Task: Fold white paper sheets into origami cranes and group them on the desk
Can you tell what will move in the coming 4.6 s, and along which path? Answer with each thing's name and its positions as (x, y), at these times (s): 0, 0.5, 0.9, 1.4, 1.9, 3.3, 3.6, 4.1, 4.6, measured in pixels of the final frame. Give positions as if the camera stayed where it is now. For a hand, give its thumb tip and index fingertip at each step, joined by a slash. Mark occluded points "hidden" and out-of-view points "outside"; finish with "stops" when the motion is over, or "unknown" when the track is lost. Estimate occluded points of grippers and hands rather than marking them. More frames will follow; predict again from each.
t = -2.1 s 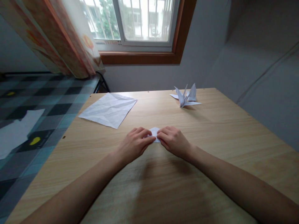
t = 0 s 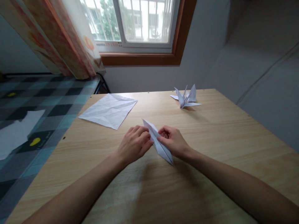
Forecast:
white paper origami crane: (157, 141) (154, 137) (154, 138) (155, 138) (154, 135) (148, 129) (146, 131) (143, 135) (144, 136)
left hand: (152, 141)/(149, 141) (152, 138)/(145, 137) (152, 138)/(144, 137) (152, 136)/(144, 131) (153, 138)/(151, 135) (153, 140)/(154, 137) (152, 137)/(153, 137) (152, 142)/(152, 137) (154, 142)/(155, 136)
right hand: (158, 138)/(158, 137) (154, 138)/(158, 138) (154, 138)/(159, 134) (156, 135)/(159, 131) (156, 134)/(158, 133) (155, 142)/(149, 137) (159, 140)/(152, 139) (158, 141)/(153, 141) (156, 142)/(152, 141)

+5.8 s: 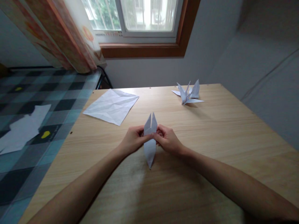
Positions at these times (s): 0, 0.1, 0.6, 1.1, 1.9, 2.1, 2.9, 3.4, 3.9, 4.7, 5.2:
white paper origami crane: (150, 139) (151, 138) (151, 139) (153, 140) (155, 136) (154, 134) (153, 135) (149, 125) (149, 131) (153, 123) (150, 132)
left hand: (154, 137)/(152, 136) (155, 137)/(153, 134) (153, 133)/(148, 134) (150, 134)/(148, 133) (148, 139)/(152, 130) (152, 137)/(153, 132) (150, 131)/(143, 133) (152, 132)/(153, 130) (147, 128)/(143, 125) (152, 133)/(146, 131) (151, 131)/(148, 133)
right hand: (151, 134)/(154, 136) (152, 132)/(155, 134) (152, 135)/(153, 127) (157, 135)/(160, 124) (158, 136)/(155, 135) (155, 135)/(155, 136) (153, 131)/(156, 134) (152, 135)/(150, 134) (156, 133)/(156, 121) (153, 134)/(159, 132) (151, 136)/(154, 136)

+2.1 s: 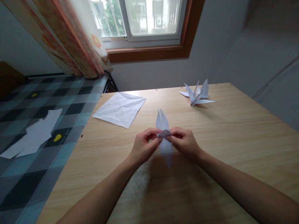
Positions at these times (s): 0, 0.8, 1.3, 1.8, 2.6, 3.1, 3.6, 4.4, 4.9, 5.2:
white paper origami crane: (164, 136) (163, 137) (159, 127) (159, 134) (162, 125) (160, 134) (158, 137) (161, 128) (160, 126) (162, 125)
left hand: (162, 139)/(162, 134) (159, 133)/(153, 135) (162, 134)/(162, 132) (157, 130)/(152, 127) (162, 135)/(155, 133) (161, 133)/(157, 135) (156, 129)/(153, 132) (168, 140)/(163, 139) (164, 137)/(163, 135) (159, 132)/(156, 133)
right hand: (165, 137)/(165, 138) (163, 133)/(166, 136) (162, 137)/(160, 136) (166, 135)/(165, 123) (163, 136)/(168, 134) (161, 138)/(163, 138) (159, 145)/(159, 141) (162, 138)/(165, 138) (162, 143)/(164, 137) (164, 135)/(170, 131)

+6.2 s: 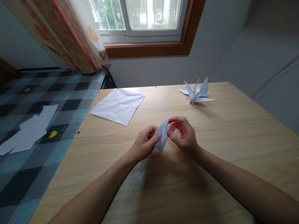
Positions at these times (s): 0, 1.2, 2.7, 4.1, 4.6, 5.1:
white paper origami crane: (162, 135) (160, 134) (160, 130) (162, 118) (162, 119) (174, 110)
left hand: (163, 134)/(161, 135) (161, 133)/(161, 134) (161, 134)/(162, 136) (141, 122)/(140, 124) (141, 121)/(139, 125) (142, 120)/(140, 122)
right hand: (168, 132)/(170, 122) (167, 129)/(168, 123) (161, 138)/(162, 134) (182, 114)/(185, 116) (182, 113)/(184, 115) (189, 106)/(192, 109)

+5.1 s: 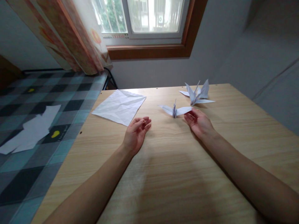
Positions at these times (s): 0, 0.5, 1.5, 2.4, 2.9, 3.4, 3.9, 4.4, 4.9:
white paper origami crane: (175, 111) (186, 101) stops
creased square white paper sheet: (121, 106) (121, 106) (121, 106) (128, 112) (161, 130) (160, 129) (159, 129) (162, 129) (169, 114)
left hand: (144, 121)/(142, 122) (145, 122)/(143, 123) (153, 129)/(149, 118) (135, 125)/(136, 126) (163, 133)/(161, 117) (155, 134)/(148, 117) (149, 132)/(141, 118) (150, 133)/(141, 118) (145, 127)/(127, 105)
right hand: (190, 107)/(193, 110) (201, 105)/(202, 105) (193, 112)/(201, 109) (193, 112)/(197, 109) (174, 127)/(174, 112) (166, 136)/(168, 119) (183, 114)/(182, 110) (179, 117)/(184, 112) (181, 118)/(182, 113)

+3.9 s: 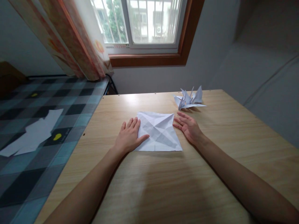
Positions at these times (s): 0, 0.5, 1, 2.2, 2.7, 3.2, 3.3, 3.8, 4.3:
creased square white paper sheet: (157, 131) (159, 130) (164, 116) (164, 128) (164, 136) (165, 133) (165, 130) (163, 130) (159, 131)
left hand: (148, 134)/(140, 121) (149, 135)/(140, 121) (144, 129)/(128, 109) (149, 137)/(144, 143) (147, 138)/(152, 134) (147, 142)/(148, 140) (148, 138)/(143, 143) (150, 136)/(151, 122) (153, 144)/(154, 128)
right hand: (179, 117)/(178, 114) (175, 120)/(180, 115) (176, 120)/(177, 116) (183, 131)/(186, 140) (182, 141)/(179, 140) (182, 142)/(178, 139) (181, 134)/(182, 138) (175, 131)/(179, 114) (162, 138)/(160, 122)

